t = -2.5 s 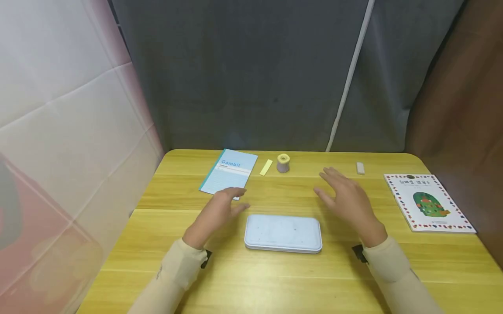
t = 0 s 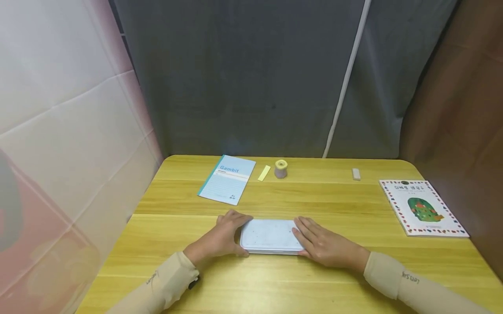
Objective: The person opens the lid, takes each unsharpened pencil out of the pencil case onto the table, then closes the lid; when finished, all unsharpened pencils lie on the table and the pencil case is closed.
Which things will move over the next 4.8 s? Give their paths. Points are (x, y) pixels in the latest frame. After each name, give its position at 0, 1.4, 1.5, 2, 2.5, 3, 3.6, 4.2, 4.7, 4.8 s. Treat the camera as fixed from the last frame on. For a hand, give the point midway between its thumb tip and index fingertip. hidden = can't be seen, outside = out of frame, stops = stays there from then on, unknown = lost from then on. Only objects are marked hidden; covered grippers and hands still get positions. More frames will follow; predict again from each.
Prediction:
light blue pencil case: (275, 235) (278, 224) stops
green pencil: hidden (276, 228) (276, 228) (276, 228) (276, 228) (276, 228) (281, 226) (330, 213) (348, 217) (347, 218)
right hand: (285, 240) (288, 194) (289, 195) (295, 188) (296, 229) (295, 229) (301, 225) (348, 216) (365, 218) (364, 218)

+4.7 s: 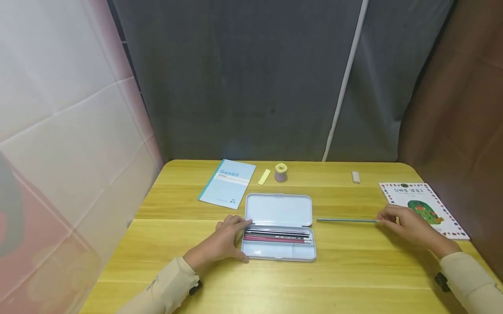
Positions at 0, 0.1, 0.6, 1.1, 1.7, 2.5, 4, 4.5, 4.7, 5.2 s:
black pencil: (277, 235) (277, 235) (277, 235) (277, 235) (277, 235) (278, 234) (283, 231) (314, 231) (329, 232) (352, 232)
right hand: (365, 221) (364, 221) (363, 223) (344, 214) (297, 233) (293, 234) (303, 232) (333, 232) (348, 233) (371, 235)

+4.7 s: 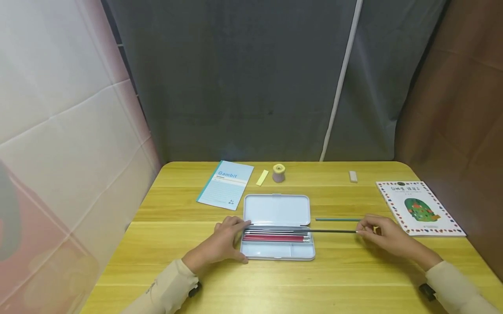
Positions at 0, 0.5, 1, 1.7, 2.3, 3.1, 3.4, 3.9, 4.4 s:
black pencil: (327, 231) (350, 231) stops
right hand: (346, 232) (368, 234) (366, 234) (362, 231) (311, 228) (293, 234) stops

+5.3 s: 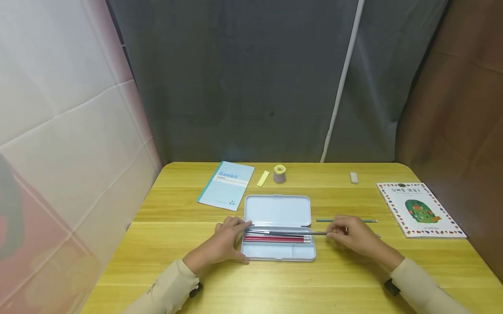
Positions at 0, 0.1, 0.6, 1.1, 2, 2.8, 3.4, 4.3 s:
black pencil: (297, 233) (301, 233) (322, 234) (341, 238) (351, 242) stops
right hand: (315, 234) (318, 234) (342, 236) (362, 241) (371, 242) (365, 244) (345, 232) (297, 234)

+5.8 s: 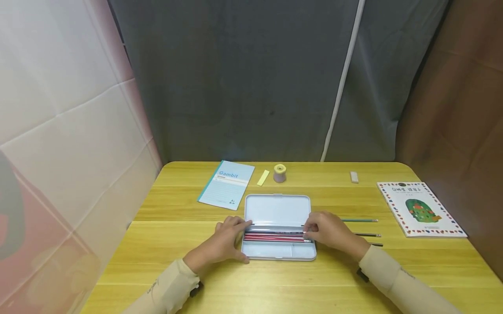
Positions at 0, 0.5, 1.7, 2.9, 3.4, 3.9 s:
dark pencil with white lettering: (277, 233) (285, 233) (334, 238) (352, 242) stops
right hand: (293, 233) (303, 233) (353, 243) (372, 247) (369, 248) (367, 246)

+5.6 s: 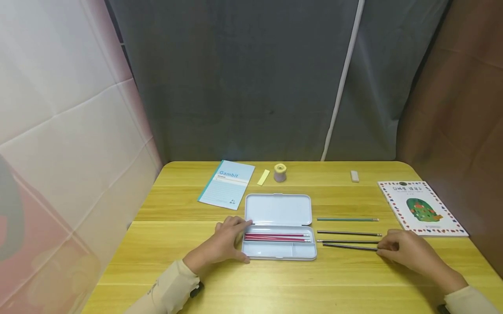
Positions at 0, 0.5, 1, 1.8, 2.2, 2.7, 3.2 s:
red pencil: (277, 235) (277, 235) (277, 235) (277, 235) (278, 235) (280, 231) (298, 232)
right hand: (363, 249) (322, 232) (298, 230) (294, 235) (294, 234) (298, 232) (317, 235)

